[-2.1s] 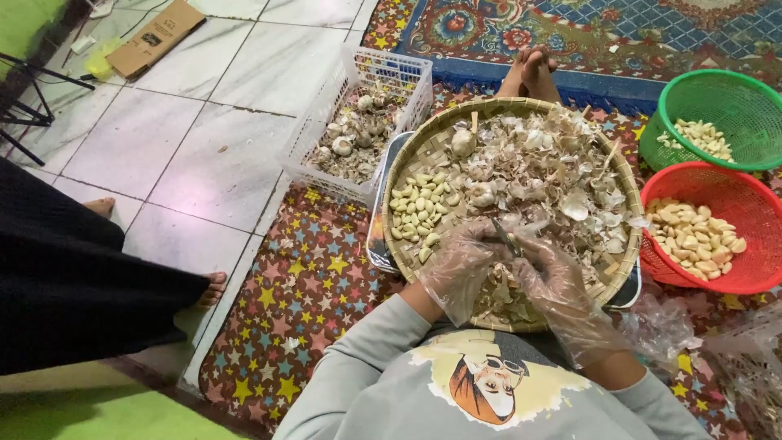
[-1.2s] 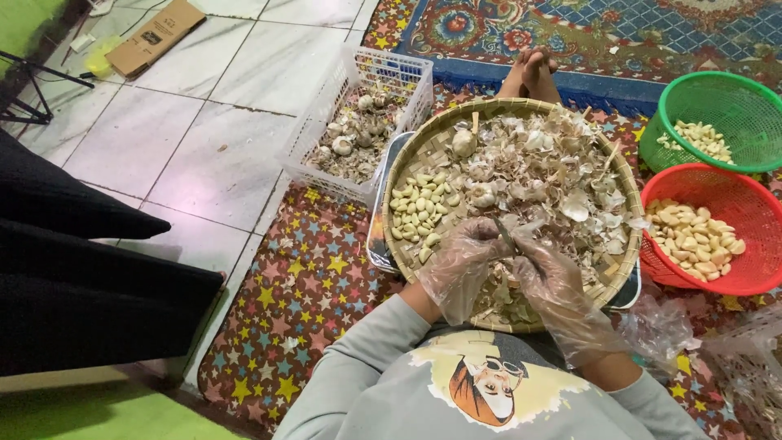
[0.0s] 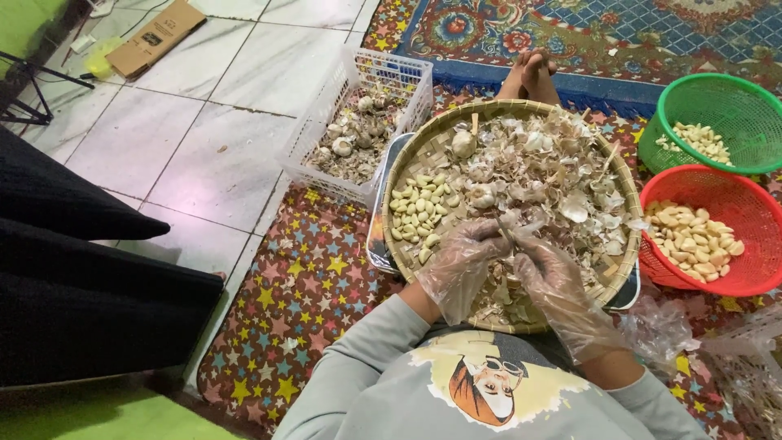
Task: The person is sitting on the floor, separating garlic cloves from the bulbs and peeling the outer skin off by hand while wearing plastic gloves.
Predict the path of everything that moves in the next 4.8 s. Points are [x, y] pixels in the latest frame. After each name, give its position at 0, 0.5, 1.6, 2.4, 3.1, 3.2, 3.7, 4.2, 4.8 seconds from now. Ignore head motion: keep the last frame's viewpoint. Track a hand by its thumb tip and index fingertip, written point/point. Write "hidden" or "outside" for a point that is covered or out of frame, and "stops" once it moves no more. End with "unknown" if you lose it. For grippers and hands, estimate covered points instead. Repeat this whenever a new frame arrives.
small knife: [511, 235] [518, 237] [506, 221] [501, 225] [499, 229] [503, 228] [524, 221] [543, 215] [543, 217]
left hand: [514, 244]/[513, 217] [515, 239]/[513, 218] [498, 220]/[496, 213] [505, 220]/[502, 205] [500, 221]/[499, 210] [497, 223]/[499, 212] [432, 197]/[430, 197] [453, 211]/[456, 206] [502, 236]/[508, 221]
right hand: [512, 259]/[510, 239] [531, 251]/[528, 242] [516, 242]/[510, 226] [504, 250]/[504, 231] [509, 247]/[496, 239] [507, 248]/[498, 233] [521, 238]/[524, 239] [543, 228]/[542, 225] [541, 230]/[542, 234]

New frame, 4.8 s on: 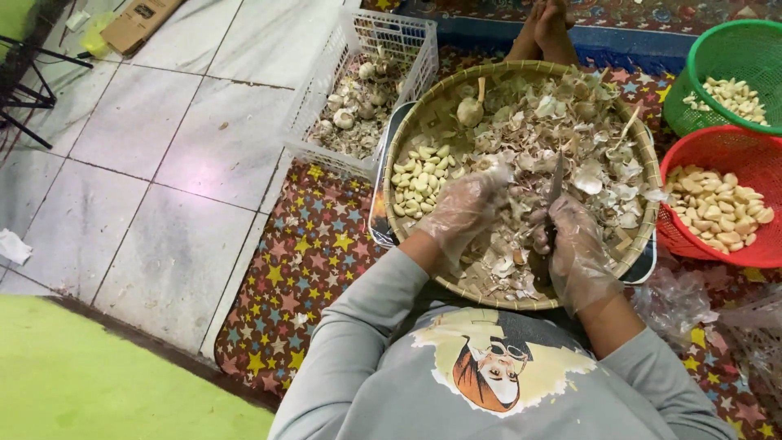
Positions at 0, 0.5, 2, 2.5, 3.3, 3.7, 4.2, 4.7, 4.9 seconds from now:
small knife: [555, 188] [561, 186] [527, 208] [537, 212] [541, 198] [544, 211] [515, 213] [512, 209] [509, 208]
garlic clove: hidden hidden [514, 208] [516, 216] [507, 217] [498, 209] stops
left hand: [509, 209]/[516, 193] [532, 241]/[506, 262] [517, 217]/[514, 208] [521, 228]/[529, 202] [521, 226]/[526, 205] [512, 225]/[503, 195] [505, 219]/[496, 193] [515, 210]/[505, 190] [517, 203]/[507, 190]
right hand: [553, 202]/[554, 207] [561, 196]/[560, 208] [528, 222]/[526, 205] [556, 223]/[535, 211] [549, 210]/[545, 201] [539, 217]/[541, 211] [516, 223]/[514, 204] [514, 229]/[512, 202] [510, 227]/[512, 203]

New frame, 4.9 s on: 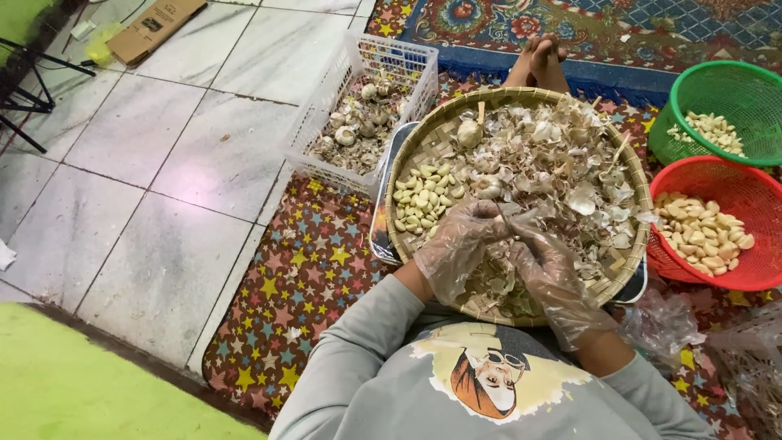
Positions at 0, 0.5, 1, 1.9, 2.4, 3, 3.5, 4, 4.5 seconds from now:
small knife: [508, 225] [519, 223] [517, 226] [514, 216] [520, 215] [524, 217] [527, 218] [534, 218] [523, 232]
garlic clove: [500, 220] [501, 222] [502, 221] [511, 226] [512, 225] [517, 226] [511, 228] [505, 223] [506, 217]
left hand: [518, 220]/[508, 207] [518, 217]/[514, 208] [505, 231]/[515, 218] [524, 243]/[526, 224] [525, 242]/[522, 214] [516, 236]/[526, 218] [515, 229]/[523, 217] [507, 226]/[515, 221] [514, 220]/[522, 208]
right hand: [509, 244]/[511, 220] [520, 247]/[513, 226] [517, 245]/[510, 223] [521, 238]/[515, 228] [523, 235]/[512, 228] [526, 235]/[522, 225] [531, 240]/[529, 234] [536, 234]/[541, 239] [523, 236]/[530, 217]

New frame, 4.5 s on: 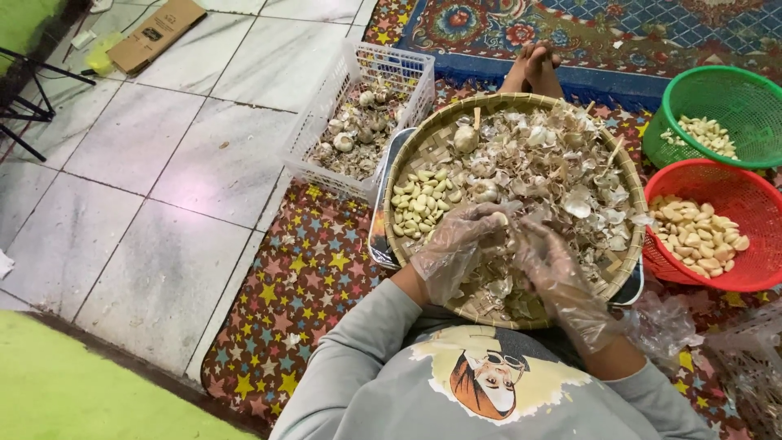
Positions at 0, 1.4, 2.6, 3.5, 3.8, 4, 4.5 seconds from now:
small knife: [518, 235] [508, 232] [517, 231] [497, 232] [525, 235] [512, 234] [493, 240]
left hand: [508, 223]/[516, 211] [509, 240]/[502, 226] [504, 231]/[510, 214] [494, 234]/[507, 219] [501, 240]/[503, 224] [512, 237]/[509, 223] [494, 236]/[516, 219]
right hand: [519, 239]/[524, 220] [514, 253]/[523, 231] [518, 250]/[525, 223] [511, 257]/[509, 237] [534, 240]/[525, 227] [519, 253]/[519, 238] [505, 261]/[504, 235]

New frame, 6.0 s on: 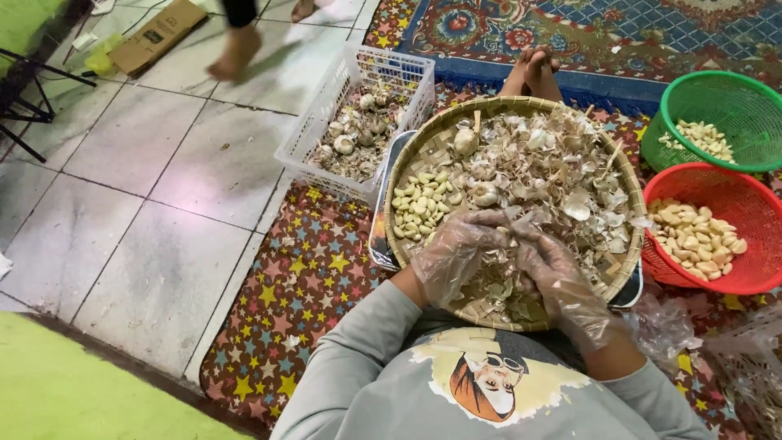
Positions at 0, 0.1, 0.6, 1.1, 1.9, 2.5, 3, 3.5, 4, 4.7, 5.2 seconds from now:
small knife: [516, 229] [523, 225] [502, 238] [507, 226] [507, 229] [531, 220] [549, 217] [556, 222] [557, 222] [552, 218] [579, 214]
left hand: [510, 242]/[514, 209] [509, 236]/[508, 208] [507, 234]/[501, 220] [485, 230]/[493, 215] [499, 235]/[515, 226] [426, 211]/[426, 196] [404, 179]/[411, 172] [453, 263]/[430, 264] [502, 245]/[498, 242] [529, 237]/[521, 244] [500, 199]/[508, 196]
right hand: [524, 245]/[514, 234] [529, 251]/[525, 226] [509, 261]/[506, 232] [519, 251]/[509, 231] [504, 247]/[507, 230] [538, 238]/[545, 218] [549, 244]/[552, 222] [555, 243]/[558, 225] [556, 243]/[557, 225] [550, 234]/[553, 218] [571, 236]/[575, 221]

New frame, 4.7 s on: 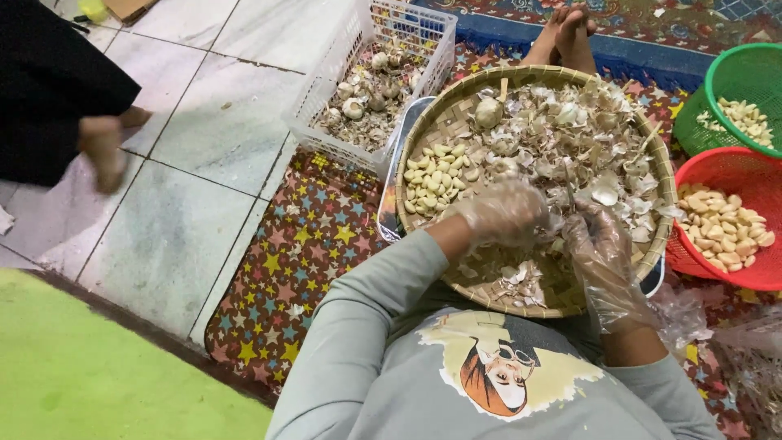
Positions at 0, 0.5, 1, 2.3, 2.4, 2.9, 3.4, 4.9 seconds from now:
small knife: [572, 202] [602, 198] [592, 197] [522, 200] [519, 200] [513, 196] [531, 190] [513, 198]
left hand: [545, 221]/[536, 227] [518, 179]/[527, 176] [520, 207]/[506, 220] [517, 201]/[523, 193] [516, 198]/[522, 191] [511, 205]/[523, 192] [528, 210]/[530, 184] [516, 204]/[523, 202]
right hand: [568, 218]/[572, 201] [591, 221]/[596, 205] [577, 217]/[581, 202] [522, 226]/[520, 204] [521, 227]/[518, 203] [513, 223]/[513, 202] [537, 216]/[530, 200] [520, 223]/[519, 203]

